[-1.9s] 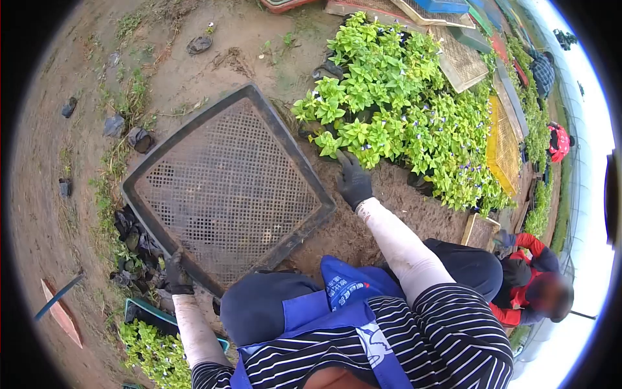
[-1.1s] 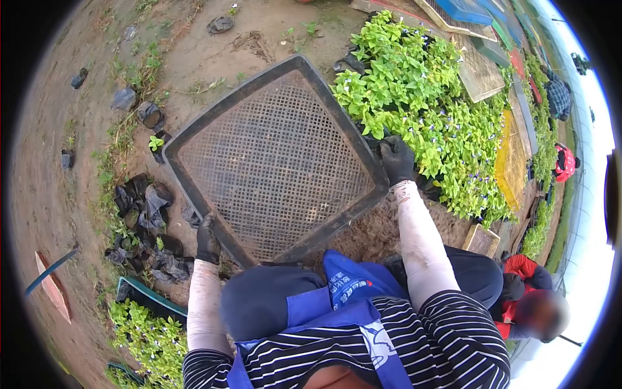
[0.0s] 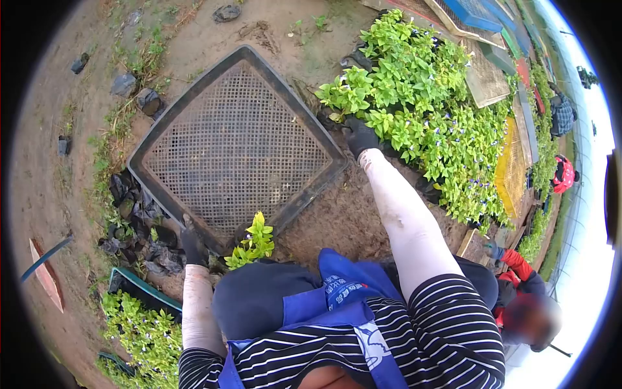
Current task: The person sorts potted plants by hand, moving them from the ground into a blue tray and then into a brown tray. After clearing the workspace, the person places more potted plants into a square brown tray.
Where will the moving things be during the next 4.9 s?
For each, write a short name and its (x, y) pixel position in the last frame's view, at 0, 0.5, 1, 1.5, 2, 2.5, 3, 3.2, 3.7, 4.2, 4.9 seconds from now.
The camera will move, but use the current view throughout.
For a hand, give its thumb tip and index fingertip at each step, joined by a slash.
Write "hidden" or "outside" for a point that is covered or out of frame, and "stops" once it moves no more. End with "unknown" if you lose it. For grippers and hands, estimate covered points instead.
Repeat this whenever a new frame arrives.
black square mesh tray: (238, 151) (261, 137) (262, 153) (256, 163) hidden hidden hidden hidden hidden hidden hidden
small potted plants: (355, 119) (245, 200) (270, 225) stops
leafy potted plants: hidden (379, 127) (378, 128) (304, 120) (258, 215) stops
flowering potted plants: (345, 95) (345, 95) (345, 95) (345, 95) (345, 95) (356, 91) (399, 81) (279, 127) (251, 176) stops
leafy potted plant: hidden hidden hidden hidden hidden hidden (366, 76) (366, 76) (361, 79) (378, 64) (232, 148)
left hand: (183, 216)/(195, 216) (195, 203)/(207, 210) (209, 204)/(217, 212) (203, 199)/(215, 209) unknown
right hand: (344, 132)/(347, 122) (264, 222)/(258, 219) (369, 146)/(378, 144) (300, 133)/(303, 123) (336, 143)/(334, 132) (352, 116)/(356, 109) (364, 102)/(370, 97) (274, 150)/(269, 141) (369, 102)/(368, 91) (361, 85)/(363, 81) (366, 112)/(374, 110)

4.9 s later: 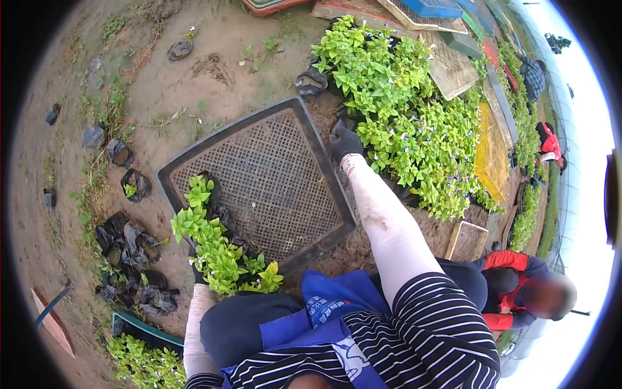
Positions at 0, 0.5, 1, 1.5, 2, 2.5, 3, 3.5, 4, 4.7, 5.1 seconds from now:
black square mesh tray: hidden hidden hidden hidden (257, 190) (260, 190) (269, 183) stops
black plastic pot: (342, 122) (343, 126) (134, 77) stops
small potted plant: hidden hidden hidden (355, 103) (180, 181) (190, 187) (190, 187) (190, 187) hidden hidden hidden
flowering potted plant: hidden hidden hidden hidden hidden hidden (382, 143) (198, 125) (173, 176) stops
small potted plant: hidden hidden hidden hidden hidden hidden hidden hidden hidden (394, 138) (334, 232)
right hand: (328, 130)/(335, 126) (340, 141)/(345, 130) (337, 137)/(352, 120) (345, 119)/(349, 116) (200, 195)/(194, 192) (347, 172)/(348, 163) (371, 160)/(374, 161) (207, 164)/(205, 159) (335, 146)/(344, 135) (373, 158)/(373, 156) (347, 220)/(343, 213)

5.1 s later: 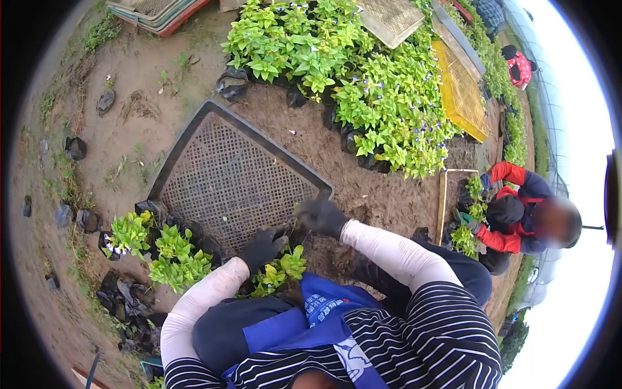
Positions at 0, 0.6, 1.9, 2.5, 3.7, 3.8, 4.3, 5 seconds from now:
small potted plant: (299, 229) (301, 259) stops
leafy potted plants: hidden (359, 123) (249, 236) (260, 246) stops
leafy potted plant: hidden hidden hidden (376, 136) (233, 223) (233, 225) stops
purple-flowered potted plant: hidden hidden hidden hidden (353, 108) (328, 100) (195, 204) (208, 222)
small potted plant: hidden hidden hidden hidden hidden hidden (370, 121) (209, 176)
left hand: (284, 241)/(282, 227) (274, 229)/(271, 220) (245, 208)/(244, 199) (244, 215)/(240, 208) (224, 207)/(221, 197) (225, 205)/(222, 196) (198, 204)/(200, 196) (205, 196)/(197, 179)
right hand: (309, 213)/(303, 206) (343, 149)/(344, 147) (268, 210)/(260, 209) (358, 148)/(362, 145) (337, 117)/(340, 118) (316, 125)/(317, 123) (344, 136)/(351, 121) (238, 190)/(231, 185)

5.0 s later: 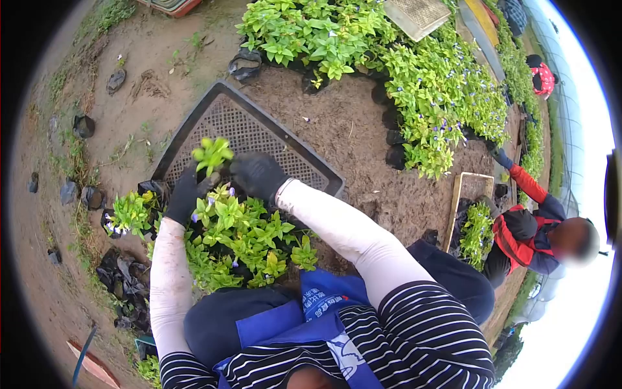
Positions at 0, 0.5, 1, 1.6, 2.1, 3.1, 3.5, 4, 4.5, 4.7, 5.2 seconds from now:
small potted plant: (213, 159) (212, 182) (217, 171) (217, 171) (217, 171) (217, 171) (217, 171) hidden hidden hidden hidden
purple-flowered potted plant: hidden (410, 137) (306, 87) (191, 179) (192, 181) (203, 178) (203, 178) hidden hidden hidden hidden
purple-flowered potted plant: hidden hidden hidden hidden (392, 93) (312, 68) (171, 152) stops
flowering potted plant: hidden hidden hidden hidden hidden hidden hidden hidden (437, 145) (425, 125) (348, 202)
left hand: (209, 179)/(202, 161) (206, 180)/(205, 171) (194, 161)/(198, 152) (185, 176)/(180, 161) (191, 184)/(189, 177) (194, 175)/(190, 160) (195, 196)/(184, 184) (311, 169)/(308, 152) (328, 202)/(319, 191) (307, 155)/(305, 151) (313, 204)/(314, 185)
right hand: (242, 176)/(236, 170) (392, 150)/(405, 141) (295, 126)/(293, 122) (381, 121)/(391, 105) (379, 100)/(381, 103) (291, 99)/(291, 92) (223, 154)/(216, 148) (404, 169)/(412, 155) (402, 149)/(403, 151) (381, 154)/(379, 150) (410, 165)/(420, 153)

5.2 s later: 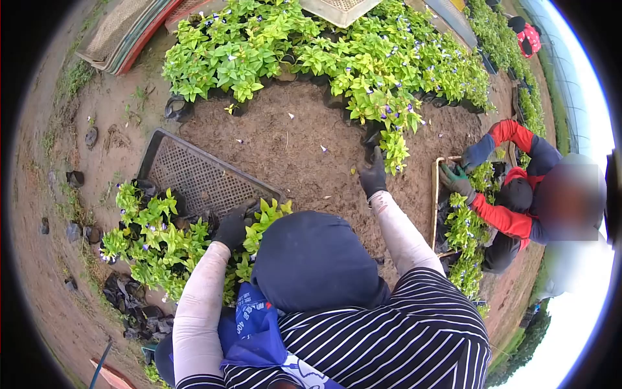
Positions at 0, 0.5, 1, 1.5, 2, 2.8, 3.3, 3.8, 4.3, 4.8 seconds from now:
flowering potted plant: (266, 220) (251, 223) (236, 236) stops
flowering potted plant: (387, 149) (347, 139) (250, 216) stops
leafy potted plants: hidden hidden hidden (282, 68) (191, 186) (215, 196) (207, 192) (199, 202) stops
small potted plant: hidden hidden hidden hidden hidden (315, 65) (285, 75) (217, 178) stops
black pot with seedling: hidden hidden hidden hidden hidden hidden (221, 103) (221, 103) (215, 100) (179, 166)
left hand: (251, 221)/(251, 203) (243, 207)/(241, 196) (229, 203)/(227, 192) (232, 202)/(227, 190) (191, 180)/(198, 173) (210, 199)/(209, 192) (203, 191)/(202, 181) (192, 177)/(188, 168) (197, 180)/(192, 172) (174, 171)/(168, 159)
right hand: (357, 164)/(368, 149) (328, 154)/(327, 150) (261, 140)/(253, 132) (276, 86)/(282, 80) (226, 187)/(218, 186) (309, 83)/(314, 75) (281, 98)/(282, 96) (224, 127)/(219, 115) (226, 109)/(227, 108) (189, 132)/(177, 127)

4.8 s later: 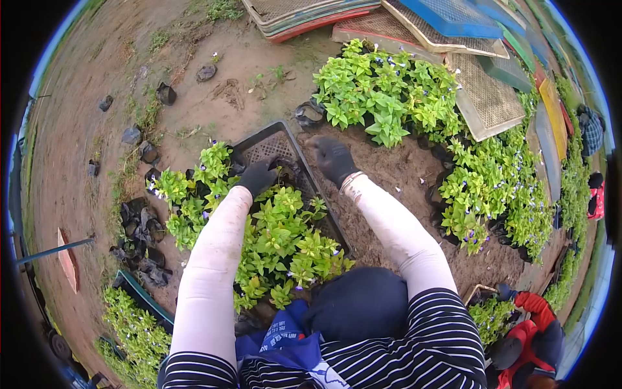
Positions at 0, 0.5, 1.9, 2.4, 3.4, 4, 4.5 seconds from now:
black square mesh tray: (270, 199) (270, 199) (270, 199) (270, 199) (255, 212) (177, 251) (155, 254)
leafy potted plant: (342, 105) (341, 96) (259, 153) (236, 145) hidden hidden hidden
leafy potted plant: (387, 126) (387, 126) (394, 138) (263, 116) (263, 140) (263, 140) hidden
left hand: (277, 170)/(276, 154) (283, 179)/(282, 167) (289, 190)/(284, 174) (281, 175)/(280, 161) (201, 252)/(200, 245) (133, 301)/(133, 299) (110, 227)/(105, 218)
right hand: (317, 151)/(311, 139) (331, 114)/(335, 109) (375, 145)/(375, 146) (283, 142)/(279, 137) (304, 188)/(315, 186) (194, 205)/(189, 193) (300, 122)/(303, 118)

